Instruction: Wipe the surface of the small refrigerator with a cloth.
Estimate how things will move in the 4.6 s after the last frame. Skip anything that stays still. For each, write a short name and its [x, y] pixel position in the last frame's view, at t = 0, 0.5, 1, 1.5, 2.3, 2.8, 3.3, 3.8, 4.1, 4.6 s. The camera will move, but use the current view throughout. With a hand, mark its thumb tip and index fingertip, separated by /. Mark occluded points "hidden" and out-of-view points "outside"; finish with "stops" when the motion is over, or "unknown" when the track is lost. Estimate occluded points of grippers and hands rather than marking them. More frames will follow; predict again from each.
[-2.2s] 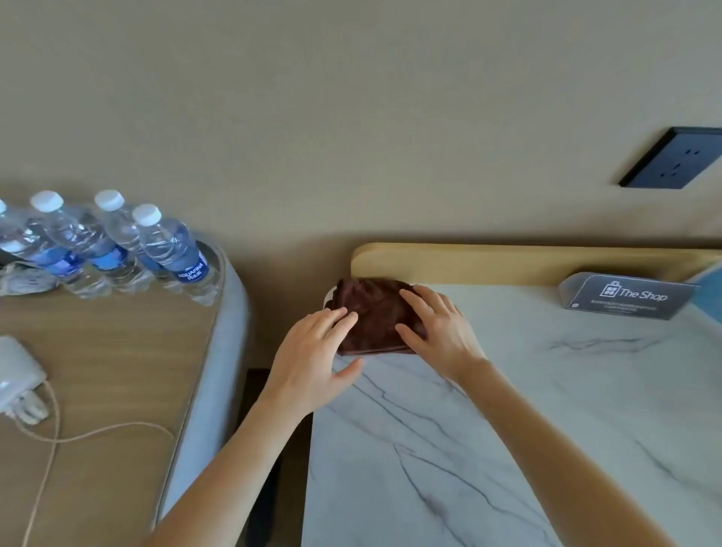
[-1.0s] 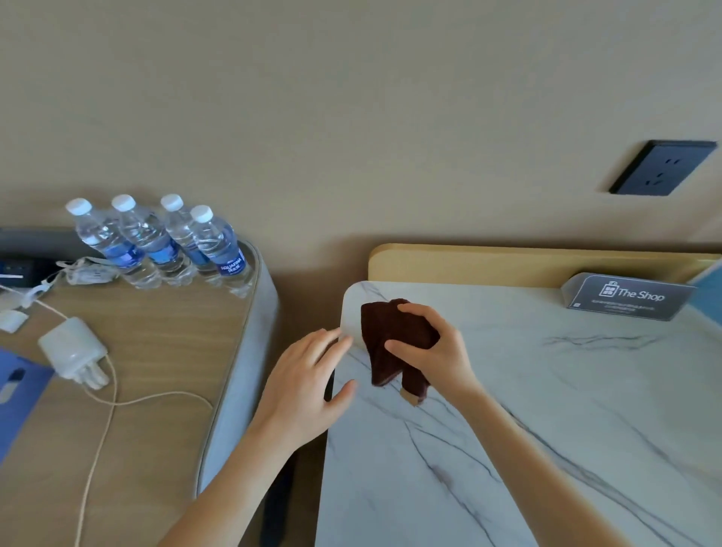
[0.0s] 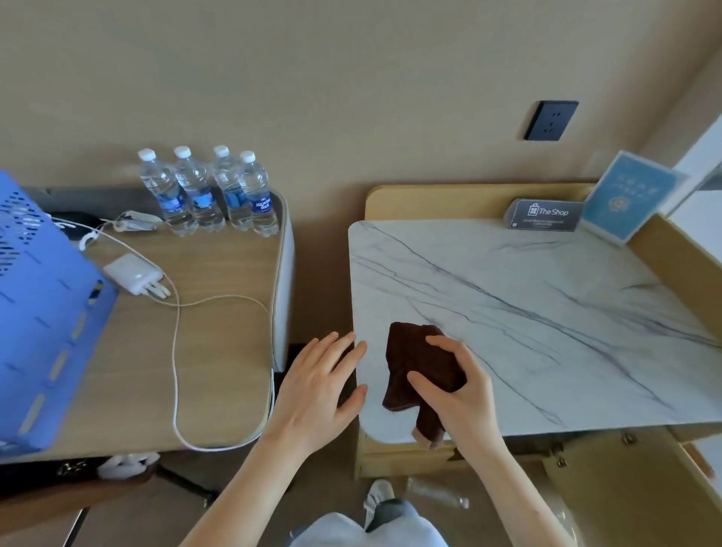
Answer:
dark brown cloth: [420, 365] outside hidden hidden outside outside outside [565, 500] [568, 497] [607, 499]
left hand: [362, 383]/[361, 346] outside outside outside outside outside outside/[637, 534] [535, 504]/[525, 482] [531, 478]/[526, 457] [534, 445]/[530, 421]
right hand: [412, 377]/[428, 345] outside unknown

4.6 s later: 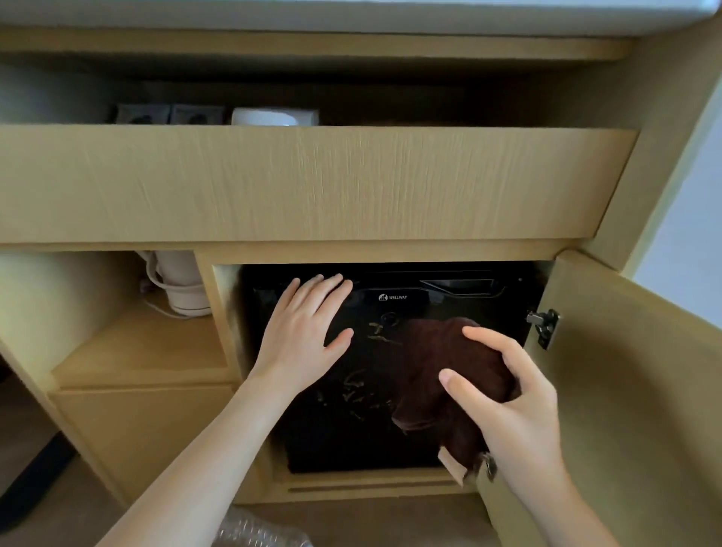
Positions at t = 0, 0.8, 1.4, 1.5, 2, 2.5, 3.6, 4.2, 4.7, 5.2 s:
dark brown cloth: [446, 368] [453, 302] [456, 307] [482, 306] [440, 308] [436, 302] [345, 301] [320, 310] [330, 307] [393, 301]
left hand: [346, 326]/[342, 283] [326, 316]/[325, 281] [323, 314]/[326, 281] [323, 314]/[326, 281] [321, 315]/[326, 279] [320, 316]/[327, 278] [275, 323]/[280, 281] [263, 326]/[266, 272] [259, 321]/[267, 272] [297, 331]/[276, 275]
right hand: [440, 381]/[458, 340] [432, 285]/[472, 272] [450, 289]/[468, 269] [477, 290]/[501, 273] [433, 289]/[451, 272] [427, 286]/[443, 273] [333, 298]/[350, 276] [309, 306]/[330, 281] [317, 306]/[338, 282] [383, 288]/[403, 275]

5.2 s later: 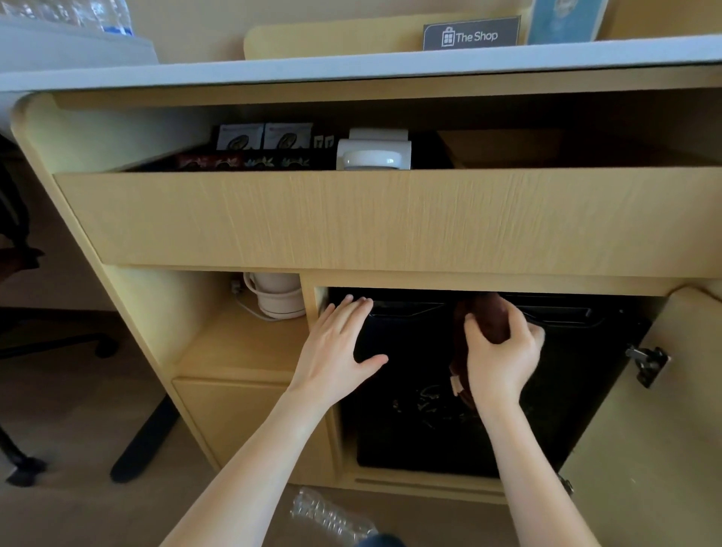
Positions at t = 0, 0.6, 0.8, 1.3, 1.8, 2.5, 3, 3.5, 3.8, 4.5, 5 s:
dark brown cloth: [483, 327] [516, 332] [547, 338] [560, 341] [572, 346] [557, 341] [545, 343] [516, 354] [510, 375] [465, 374] [462, 356]
left hand: [387, 349]/[367, 294] [430, 346]/[419, 297] [438, 349]/[431, 303] [435, 350]/[430, 304] [430, 353]/[431, 303] [423, 349]/[428, 304] [422, 353]/[427, 304] [410, 353]/[427, 301] [395, 351]/[411, 307] [377, 384]/[391, 340] [360, 359]/[377, 311]
right hand: [474, 315]/[494, 301] [519, 314]/[537, 305] [541, 322]/[560, 312] [559, 321]/[580, 315] [572, 326]/[602, 318] [563, 324]/[582, 316] [544, 326]/[563, 314] [508, 346]/[529, 331] [505, 364]/[527, 352] [455, 364]/[473, 359] [448, 356]/[466, 339]

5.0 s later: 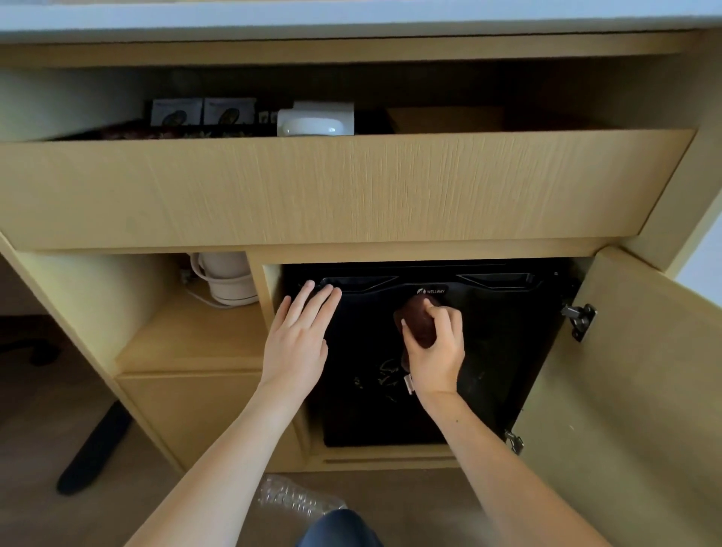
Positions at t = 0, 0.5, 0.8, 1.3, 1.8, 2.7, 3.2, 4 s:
dark brown cloth: [416, 327] [413, 351] [412, 354] [415, 348] [402, 332] [326, 332] [334, 335] [328, 349]
left hand: [317, 338]/[332, 288] [354, 333]/[333, 288] [355, 333]/[331, 286] [349, 339]/[332, 291] [322, 338]/[314, 292] [316, 344]/[304, 295] stops
right hand: [403, 328]/[419, 311] [395, 351]/[414, 330] [398, 344]/[414, 329] [403, 336]/[421, 318] [385, 329]/[400, 311] [316, 336]/[319, 310] [327, 338]/[326, 313] [318, 350]/[321, 328]

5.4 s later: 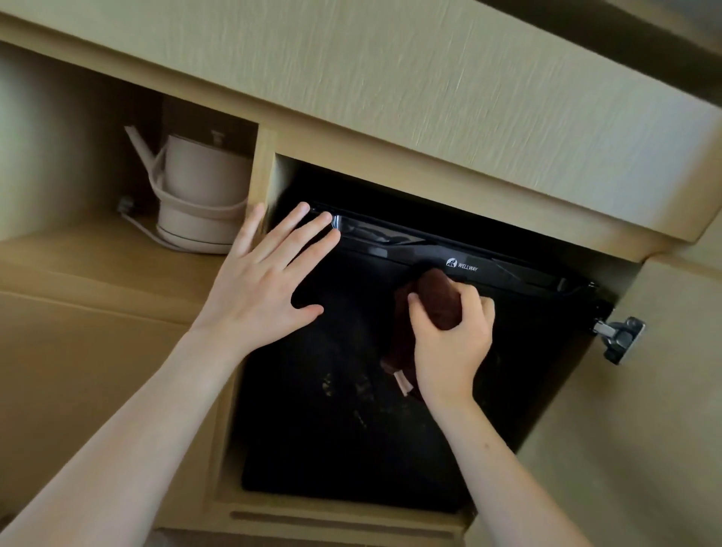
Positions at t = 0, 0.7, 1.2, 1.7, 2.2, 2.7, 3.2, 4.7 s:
dark brown cloth: [424, 312] [471, 343] [498, 335] [533, 344] [555, 338] [520, 340] [505, 403] [491, 362]
left hand: [319, 302]/[331, 224] [387, 311]/[410, 239] [393, 311]/[414, 240] [401, 310]/[421, 239] [404, 311]/[419, 239] [400, 309]/[418, 240] [401, 310]/[421, 239] [394, 312]/[420, 240]
right hand: [412, 298]/[431, 288] [461, 321]/[479, 315] [493, 313]/[510, 311] [539, 316]/[572, 306] [566, 327]/[609, 313] [504, 328]/[552, 303] [504, 385]/[549, 378] [488, 345]/[531, 335]

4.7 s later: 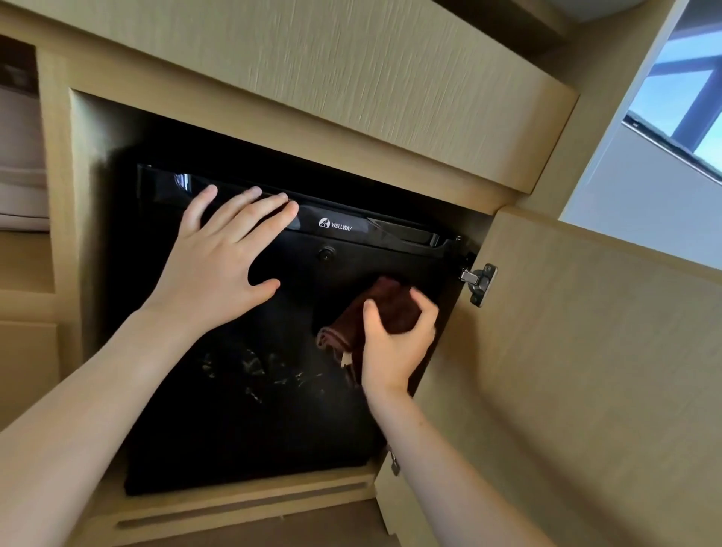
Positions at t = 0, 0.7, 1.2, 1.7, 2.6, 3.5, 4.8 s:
dark brown cloth: [375, 319] [329, 374] [313, 370] [305, 366] [270, 367] [249, 381] [193, 372]
left hand: [273, 280]/[287, 200] [211, 283]/[209, 226] [208, 281]/[208, 225] [196, 283]/[201, 231] [183, 287]/[188, 233] [165, 280]/[176, 217] [145, 265]/[144, 200]
right hand: [370, 303]/[409, 289] [324, 357]/[364, 343] [303, 355]/[343, 337] [294, 350]/[331, 328] [260, 353]/[295, 325] [233, 378]/[261, 344] [176, 377]/[196, 335]

